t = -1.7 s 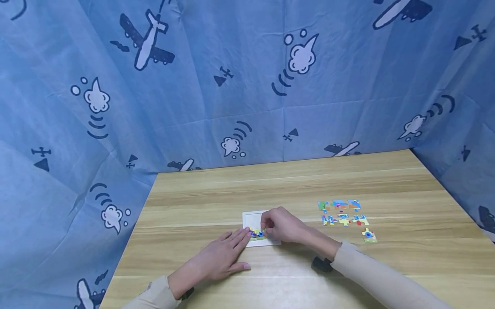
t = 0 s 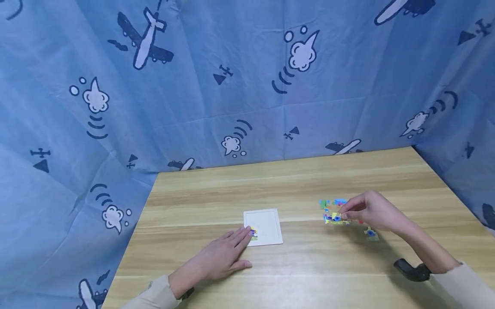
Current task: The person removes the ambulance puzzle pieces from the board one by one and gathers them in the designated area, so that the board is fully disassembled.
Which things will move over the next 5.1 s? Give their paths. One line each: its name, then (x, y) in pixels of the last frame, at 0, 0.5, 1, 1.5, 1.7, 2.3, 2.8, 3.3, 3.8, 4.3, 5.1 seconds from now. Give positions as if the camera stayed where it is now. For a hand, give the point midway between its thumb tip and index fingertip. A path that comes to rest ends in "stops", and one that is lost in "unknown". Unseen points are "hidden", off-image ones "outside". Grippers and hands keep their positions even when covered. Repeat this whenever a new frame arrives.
yellow puzzle edge piece with blue wheel: (336, 218) (351, 230) (351, 233) stops
right hand: (349, 217) (363, 227) (364, 230) (363, 230) (363, 230) (362, 230) (353, 215) (313, 201) (272, 224) (262, 231) (263, 232)

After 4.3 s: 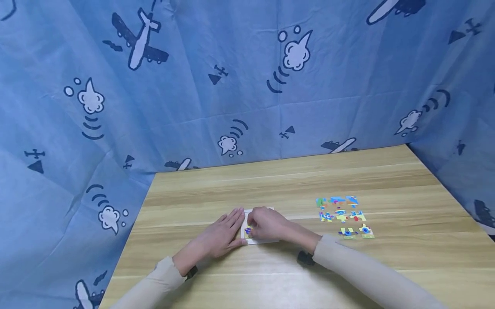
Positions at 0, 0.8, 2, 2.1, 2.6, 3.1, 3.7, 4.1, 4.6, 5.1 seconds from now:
yellow puzzle corner piece with blue and red patch: (247, 232) (248, 232) (249, 235) (249, 235) (249, 236) (250, 237) (259, 221) (288, 209) (324, 220) (329, 228)
right hand: (259, 230) (259, 231) (261, 233) (261, 232) (261, 231) (259, 234) (269, 217) (299, 206) (333, 217) (338, 225)

